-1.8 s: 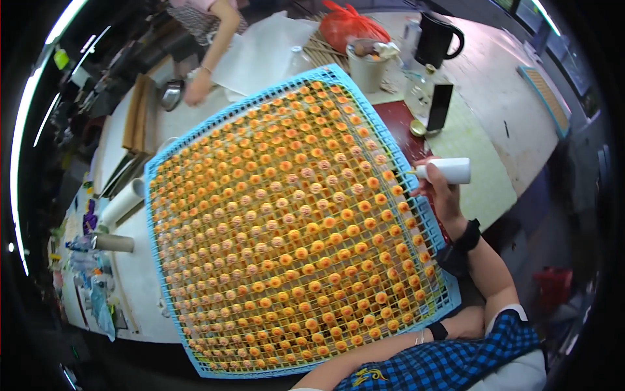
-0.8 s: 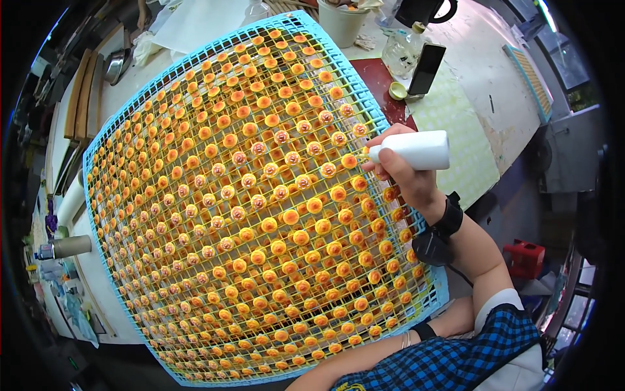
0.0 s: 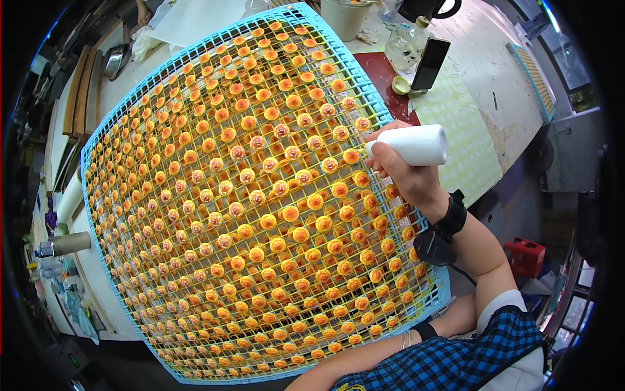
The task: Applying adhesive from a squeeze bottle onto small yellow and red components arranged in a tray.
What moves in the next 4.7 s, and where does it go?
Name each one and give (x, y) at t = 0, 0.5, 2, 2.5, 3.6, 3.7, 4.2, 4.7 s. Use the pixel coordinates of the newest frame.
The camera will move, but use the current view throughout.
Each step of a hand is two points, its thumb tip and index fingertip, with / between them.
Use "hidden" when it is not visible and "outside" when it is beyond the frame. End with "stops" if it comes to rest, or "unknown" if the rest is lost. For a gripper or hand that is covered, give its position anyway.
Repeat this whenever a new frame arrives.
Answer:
right hand: (374, 150)/(379, 149) (375, 152)/(379, 152) (381, 155)/(386, 155) (383, 153)/(389, 155) (386, 152)/(393, 155) (386, 152)/(393, 155) (391, 148)/(387, 150) (389, 146)/(383, 146)

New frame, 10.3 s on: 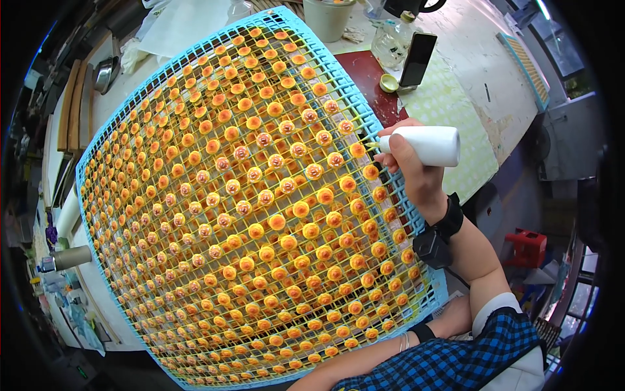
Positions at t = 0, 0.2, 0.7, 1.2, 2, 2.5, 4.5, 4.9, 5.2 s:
right hand: (403, 138)/(392, 136) (387, 144)/(392, 143) (383, 145)/(388, 147) (385, 150)/(387, 152) (392, 154)/(395, 154) unknown

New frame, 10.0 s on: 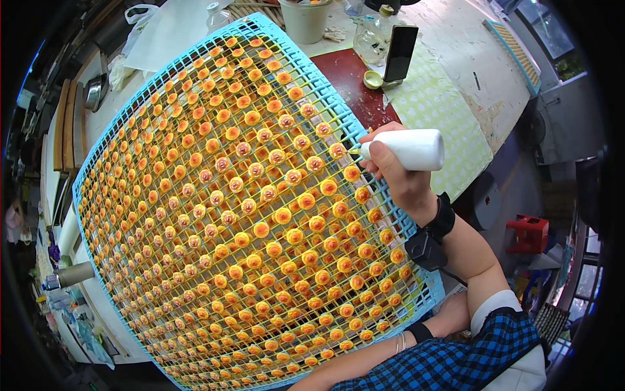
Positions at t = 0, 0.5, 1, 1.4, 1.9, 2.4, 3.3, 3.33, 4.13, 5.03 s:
white squeeze bottle: (406, 150) (400, 154) (395, 152) (406, 150) (439, 129) (361, 196) (265, 245) stops
left hand: (483, 313)/(480, 304) (483, 311)/(481, 303) (482, 306)/(479, 302) (360, 281)/(359, 278) (429, 273)/(426, 269) (493, 309)/(494, 301) (500, 292)/(501, 287) (500, 292)/(502, 286) (500, 284)/(503, 283) (500, 282)/(505, 284)
right hand: (372, 151)/(375, 149) (366, 154)/(368, 149) (363, 154)/(365, 142) (396, 119)/(374, 137) (421, 124)/(405, 116) (330, 205)/(323, 194) (238, 266)/(240, 246) (239, 265)/(241, 244) (239, 257)/(241, 240) (241, 260)/(241, 248)

